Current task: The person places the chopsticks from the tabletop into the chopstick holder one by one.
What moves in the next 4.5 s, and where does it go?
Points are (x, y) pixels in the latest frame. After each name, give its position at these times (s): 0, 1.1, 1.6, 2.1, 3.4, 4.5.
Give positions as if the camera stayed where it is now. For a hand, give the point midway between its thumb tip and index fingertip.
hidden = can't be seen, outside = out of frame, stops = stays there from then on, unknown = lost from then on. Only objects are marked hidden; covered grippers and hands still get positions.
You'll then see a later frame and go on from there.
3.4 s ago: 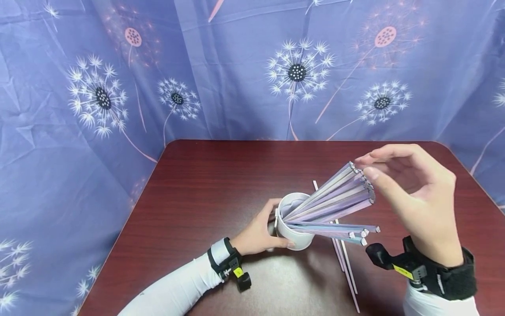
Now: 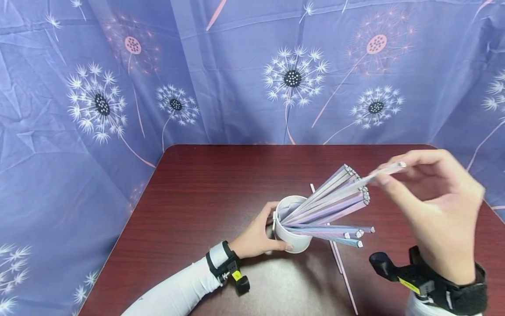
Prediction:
pink chopstick: (342, 269) (342, 269) (342, 269) (342, 269) (367, 199) (317, 207)
right hand: (390, 172) (349, 188) (365, 220) (380, 224) (363, 161) (365, 168)

